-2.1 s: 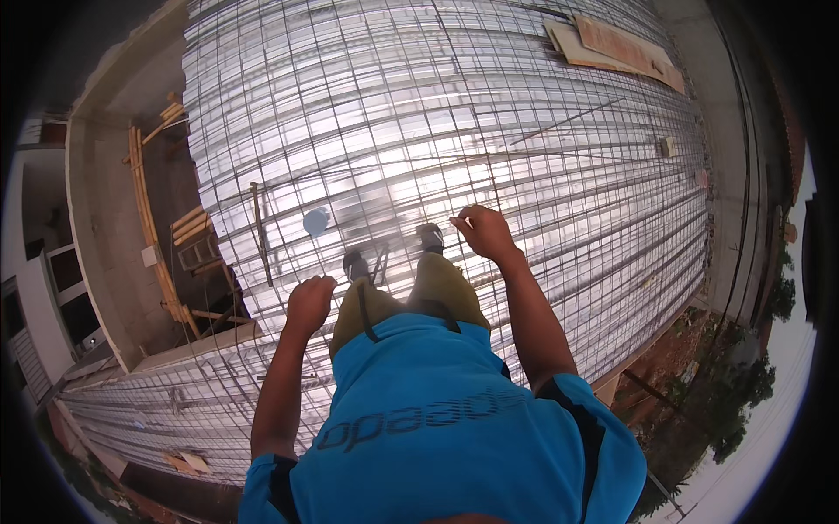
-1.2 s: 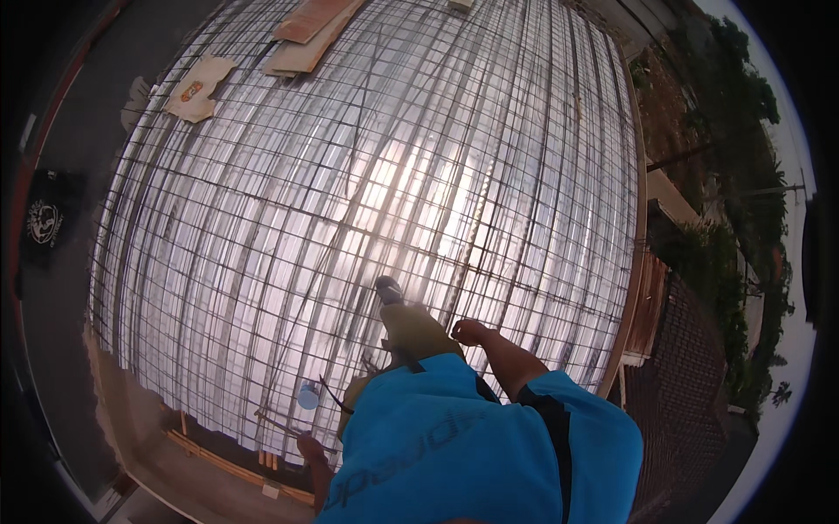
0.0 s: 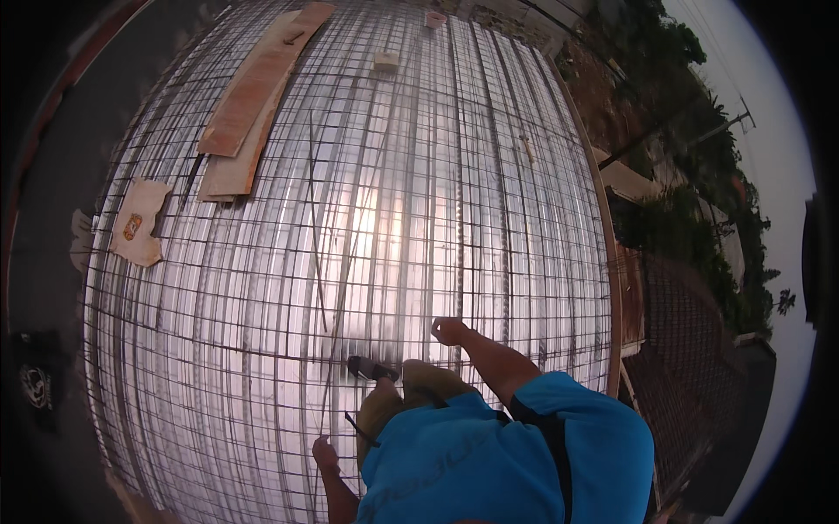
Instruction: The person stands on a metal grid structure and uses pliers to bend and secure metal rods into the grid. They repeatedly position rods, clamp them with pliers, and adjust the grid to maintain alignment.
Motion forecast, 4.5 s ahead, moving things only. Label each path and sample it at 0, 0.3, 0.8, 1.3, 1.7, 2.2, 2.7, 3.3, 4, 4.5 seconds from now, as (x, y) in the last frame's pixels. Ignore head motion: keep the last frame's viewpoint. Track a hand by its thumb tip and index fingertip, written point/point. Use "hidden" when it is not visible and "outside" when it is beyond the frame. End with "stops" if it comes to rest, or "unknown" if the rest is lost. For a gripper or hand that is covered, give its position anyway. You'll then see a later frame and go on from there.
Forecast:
long steel rebar rod: (345, 282) (345, 282) (345, 282) (354, 293) (348, 297) (315, 306) (275, 354) (379, 375) (422, 207) (413, 168)
left hand: (324, 442)/(326, 435) (321, 416)/(323, 409) (385, 404)/(391, 408) (414, 388)/(423, 391) (415, 373)/(423, 377) (410, 366)/(415, 370) (400, 431)/(400, 427) (383, 351)/(384, 356) (373, 345)/(375, 358) (329, 371)/(332, 383)
right hand: (432, 332)/(436, 334) (385, 315)/(387, 312) (375, 319)/(377, 319) (368, 273)/(367, 273) (363, 266)/(361, 261) (338, 238)/(341, 233) (329, 261)/(332, 254) (420, 253)/(418, 244) (427, 154)/(423, 163) (416, 129)/(416, 139)

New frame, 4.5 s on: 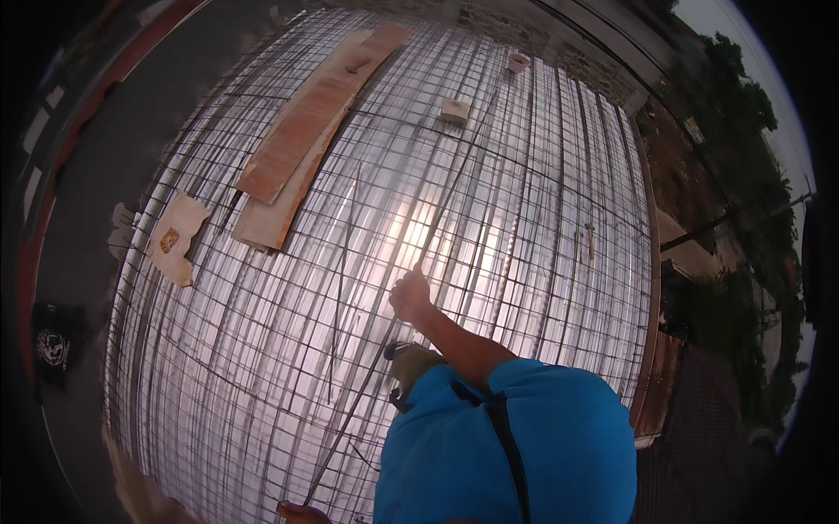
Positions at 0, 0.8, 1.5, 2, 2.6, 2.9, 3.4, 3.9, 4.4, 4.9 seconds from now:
long steel rebar rod: (383, 351) hidden hidden hidden hidden hidden outside hidden hidden hidden
left hand: (282, 501)/(285, 504) outside outside outside unknown
right hand: (416, 262)/(411, 281) outside unknown

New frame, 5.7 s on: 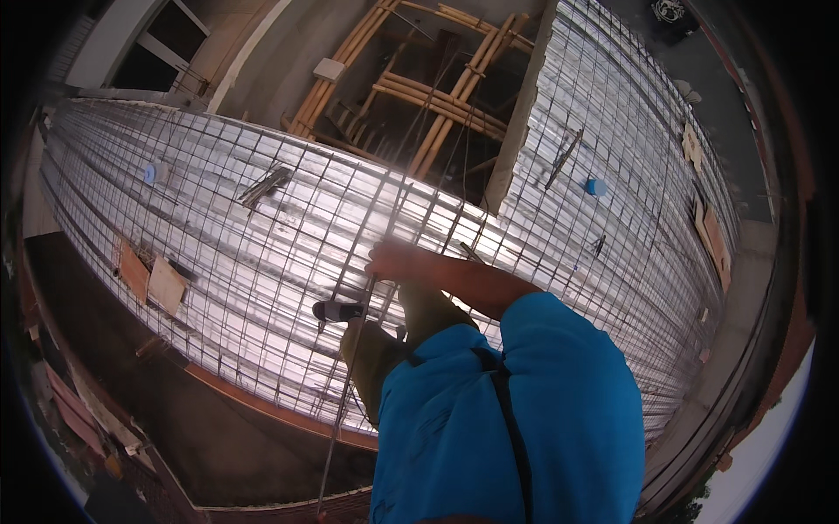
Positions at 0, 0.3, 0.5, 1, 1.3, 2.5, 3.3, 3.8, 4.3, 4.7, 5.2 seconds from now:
long steel rebar rod: (372, 282) (352, 264) (337, 261) (327, 258) (326, 250) (332, 253) (337, 253) (339, 243) (337, 233) stops
left hand: (318, 516)/(312, 523) (304, 467)/(297, 471) (292, 455)/(285, 458) (275, 431)/(268, 432) (280, 368)/(275, 371) (300, 325)/(294, 330) (298, 330)/(292, 336) (319, 284)/(315, 293) (333, 246)/(331, 258) (328, 257)/(325, 267) (327, 254)/(323, 262)
right hand: (378, 282)/(376, 273) (362, 241)/(361, 237) (352, 237)/(351, 235) (345, 232)/(346, 230) (330, 260)/(338, 256) (326, 251)/(328, 256) (344, 230)/(345, 230) (341, 232)/(343, 235) (336, 231)/(336, 237) (332, 240)/(332, 244) (330, 237)/(331, 240)

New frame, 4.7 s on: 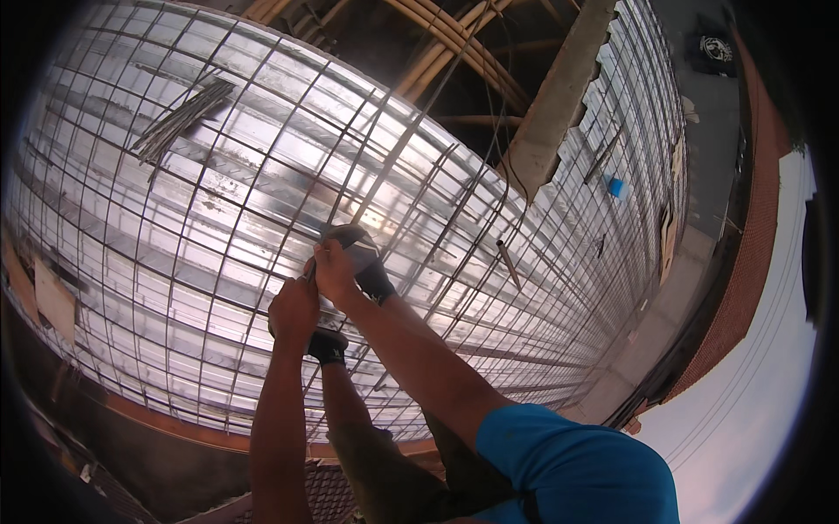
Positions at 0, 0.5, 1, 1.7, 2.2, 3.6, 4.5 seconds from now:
long steel rebar rod: (328, 229) (325, 226) (311, 230) (309, 230) (310, 233) (321, 245) (319, 254)
left hand: (313, 280)/(304, 295) (308, 270)/(299, 283) (298, 270)/(290, 279) (295, 263)/(286, 273) (300, 263)/(291, 273) (299, 320)/(292, 339) (314, 459)/(302, 453)
right hand: (316, 243)/(316, 248) (313, 235)/(312, 238) (298, 247)/(308, 241) (302, 260)/(306, 254) (300, 246)/(308, 244) (340, 170)/(348, 158) (300, 226)/(329, 221)

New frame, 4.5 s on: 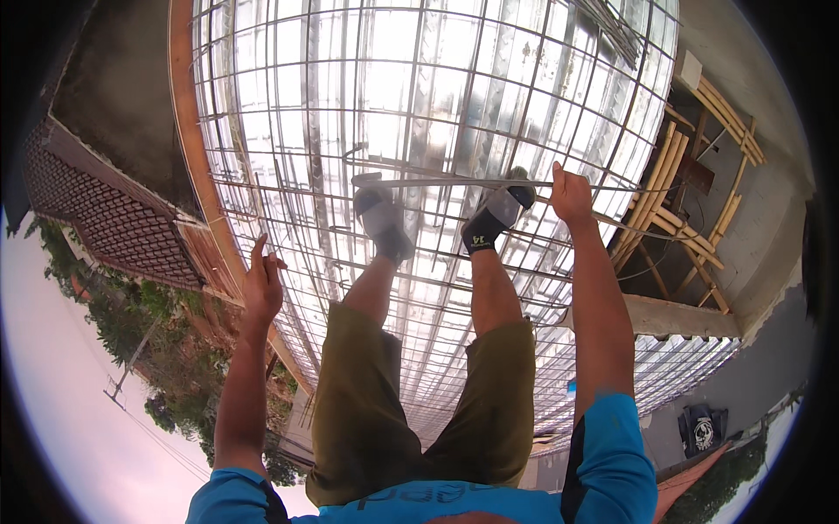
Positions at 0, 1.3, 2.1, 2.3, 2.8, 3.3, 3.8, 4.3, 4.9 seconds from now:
long steel rebar rod: (524, 183) (586, 171) (539, 144) (520, 165) (490, 133) (455, 108) (453, 117) (464, 120) (469, 123)
left hand: (271, 253)/(267, 233) (440, 180)/(439, 170) (387, 167)/(396, 147) (339, 146)/(321, 136) (353, 108)/(343, 103) (360, 77)/(349, 79) (367, 80)/(360, 57) (373, 83)/(367, 62) (400, 105)/(396, 93)
right hand: (555, 163)/(558, 186) (584, 148)/(574, 172) (527, 124)/(530, 146) (503, 132)/(510, 157) (469, 129)/(482, 128) (464, 112)/(478, 115) (473, 123)/(486, 120) (483, 129)/(492, 120) (492, 131)/(500, 130)

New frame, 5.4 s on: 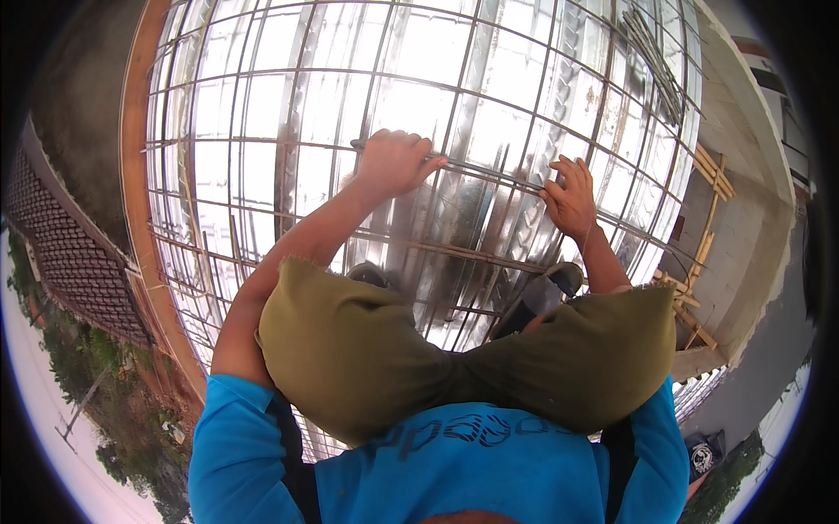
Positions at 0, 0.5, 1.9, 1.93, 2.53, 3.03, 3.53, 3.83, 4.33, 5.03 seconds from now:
long steel rebar rod: (511, 181) (505, 181) (556, 195) (555, 195) (586, 177) (656, 213) (647, 222) (639, 239) (543, 189) (501, 166)
left hand: (443, 162)/(418, 157) (448, 164)/(424, 156) (392, 144)/(371, 142) (392, 145)/(371, 142) (374, 84)/(321, 72) (462, 28)/outside (491, 123)/(467, 110) (472, 186)/(454, 173) (443, 157)/(427, 148) (423, 138)/(406, 132)
right hand: (543, 193)/(550, 190) (549, 193)/(554, 190) (514, 186)/(528, 184) (515, 186)/(528, 184) (528, 155)/(545, 161) (613, 178)/(628, 191) (607, 193)/(619, 201) (594, 219)/(611, 224) (564, 200)/(576, 201) (537, 185)/(549, 186)

